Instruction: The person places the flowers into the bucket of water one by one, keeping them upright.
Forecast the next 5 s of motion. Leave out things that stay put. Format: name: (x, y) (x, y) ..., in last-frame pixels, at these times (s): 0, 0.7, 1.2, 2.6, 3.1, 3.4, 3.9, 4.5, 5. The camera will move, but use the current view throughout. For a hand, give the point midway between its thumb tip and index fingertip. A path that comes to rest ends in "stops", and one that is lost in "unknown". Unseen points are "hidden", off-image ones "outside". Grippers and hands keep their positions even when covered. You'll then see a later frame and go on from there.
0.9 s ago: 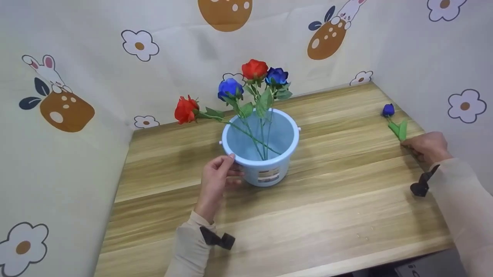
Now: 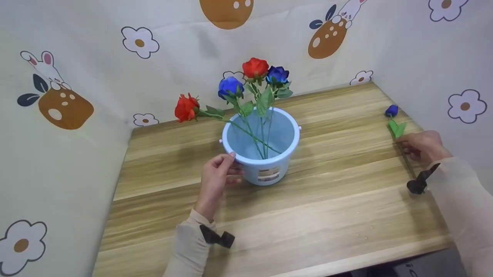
blue tulip with green stem: (398, 139) (379, 135) (365, 127) (335, 101) (328, 95) (325, 94) (323, 93) (320, 93) (310, 97)
right hand: (395, 145) (375, 137) (361, 132) (332, 102) (326, 95) (323, 94) (321, 93) (317, 93) (307, 98)

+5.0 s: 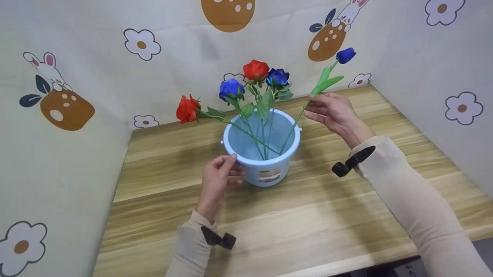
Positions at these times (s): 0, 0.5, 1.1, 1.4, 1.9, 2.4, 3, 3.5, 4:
blue tulip with green stem: (310, 99) (300, 106) (288, 117) (288, 117) (287, 118) stops
right hand: (308, 99) (297, 110) (285, 120) (285, 122) (285, 122) (287, 122) (285, 121) (288, 118) (284, 122)

